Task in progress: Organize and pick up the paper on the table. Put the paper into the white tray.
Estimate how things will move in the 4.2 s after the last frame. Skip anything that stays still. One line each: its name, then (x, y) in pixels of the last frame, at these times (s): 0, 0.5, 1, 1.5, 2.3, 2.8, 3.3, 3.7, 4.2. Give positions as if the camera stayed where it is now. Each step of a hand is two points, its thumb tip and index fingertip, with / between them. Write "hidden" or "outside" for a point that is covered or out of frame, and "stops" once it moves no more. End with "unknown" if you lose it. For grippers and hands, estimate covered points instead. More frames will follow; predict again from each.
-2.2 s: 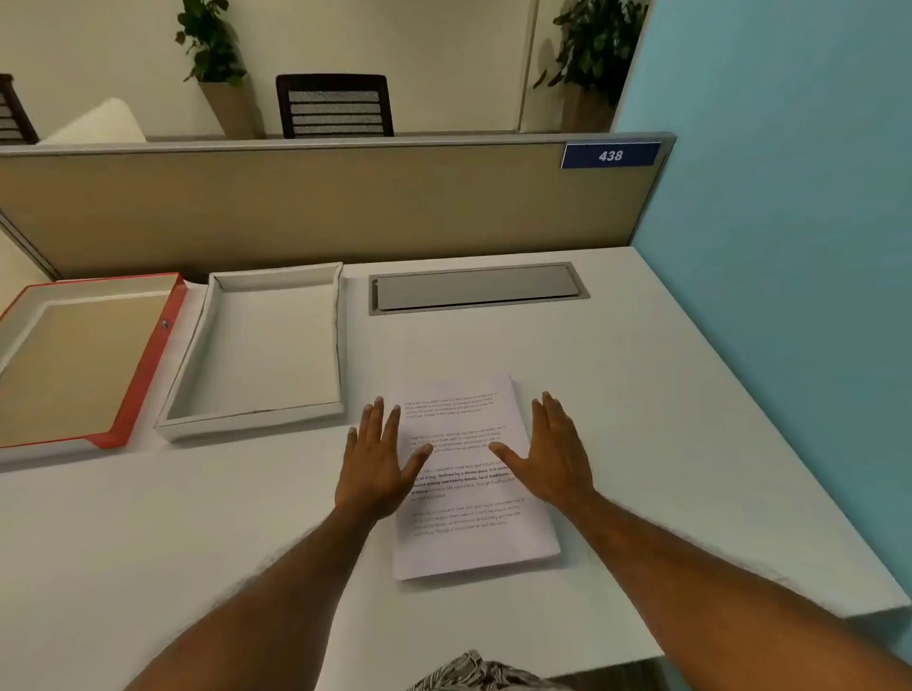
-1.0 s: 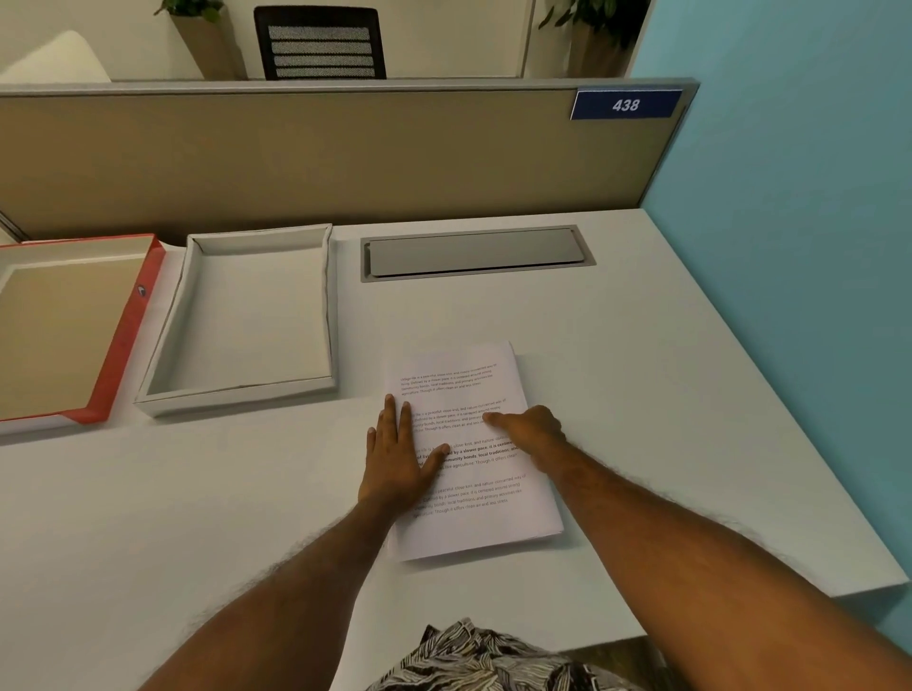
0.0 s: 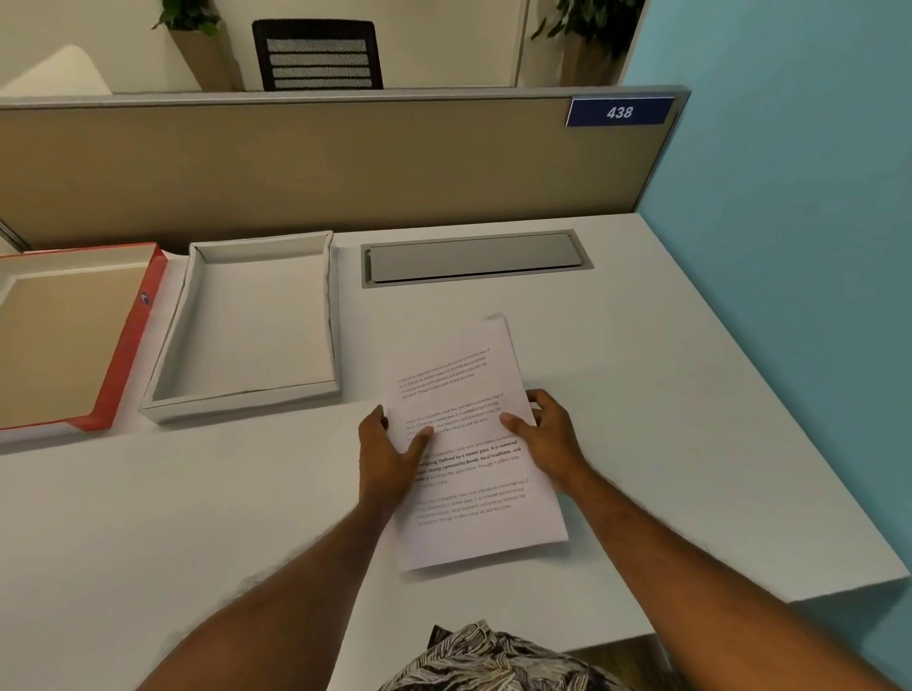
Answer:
stack of printed paper: (467, 443) (474, 430) (479, 383) (479, 378) (466, 376) (459, 357) (417, 331) (366, 361) (270, 309)
left hand: (431, 429)/(387, 409) (425, 397)/(409, 390) (424, 378)/(399, 355) (378, 282)/(405, 313) (406, 364)/(394, 344) (394, 380)/(393, 374) (353, 345)/(345, 354) (298, 366)/(297, 380) (208, 311)/(213, 329)
right hand: (503, 417)/(512, 403) (520, 406)/(531, 389) (521, 379)/(540, 350) (561, 276)/(552, 294) (514, 358)/(532, 330) (507, 375)/(511, 361) (471, 338)/(476, 335) (418, 358)/(424, 359) (325, 300)/(336, 304)

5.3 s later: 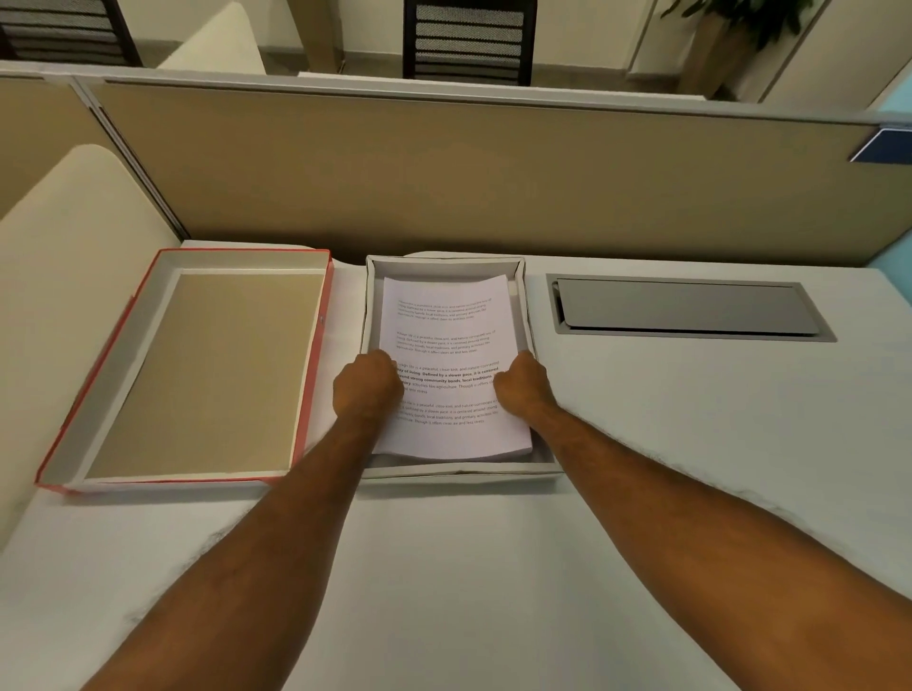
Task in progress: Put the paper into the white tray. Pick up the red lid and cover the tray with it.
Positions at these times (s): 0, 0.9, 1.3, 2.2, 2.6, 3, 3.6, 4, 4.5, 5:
stack of printed paper: (447, 365) (446, 387) stops
red box lid: (209, 365) (209, 365) (209, 365) (225, 357) (223, 352) (206, 353) (301, 315) (349, 307) (406, 287) (444, 291)
left hand: (395, 369)/(386, 378) (379, 448)/(336, 395) (272, 486)/(208, 441) (144, 456)/(64, 467) (138, 434)/(21, 436) (120, 431)/(61, 435) (307, 381)/(196, 339) (267, 390)/(244, 377) (295, 382)/(296, 375) (339, 338)/(345, 331)
right hand: (498, 375)/(507, 369) (429, 460)/(456, 391) (363, 510)/(388, 428) (239, 463)/(296, 408) (251, 465)/(296, 411) (247, 479)/(318, 422) (103, 278)/(203, 290) (334, 259)/(366, 268) (531, 291)/(516, 288) (582, 325)/(569, 329)

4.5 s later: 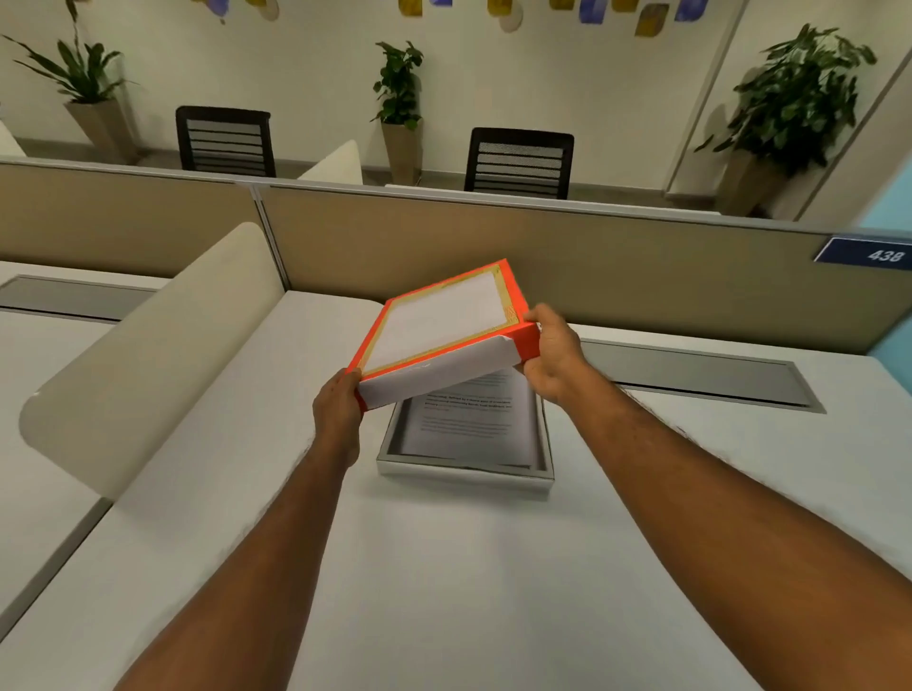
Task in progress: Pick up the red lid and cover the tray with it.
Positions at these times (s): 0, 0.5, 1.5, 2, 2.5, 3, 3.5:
red box lid: (440, 325) (470, 329) (472, 373) (470, 384) stops
left hand: (356, 370)/(357, 369) (389, 343)/(394, 342) (385, 417)/(389, 405) (389, 440)/(388, 423) (431, 398)/(413, 376) (445, 407)/(432, 382) (447, 414)/(432, 385)
right hand: (520, 317)/(512, 318) (560, 349)/(549, 350) (544, 430)/(544, 411) (539, 456)/(541, 434) (509, 395)/(525, 373) (503, 357)/(523, 339) (501, 399)/(519, 372)

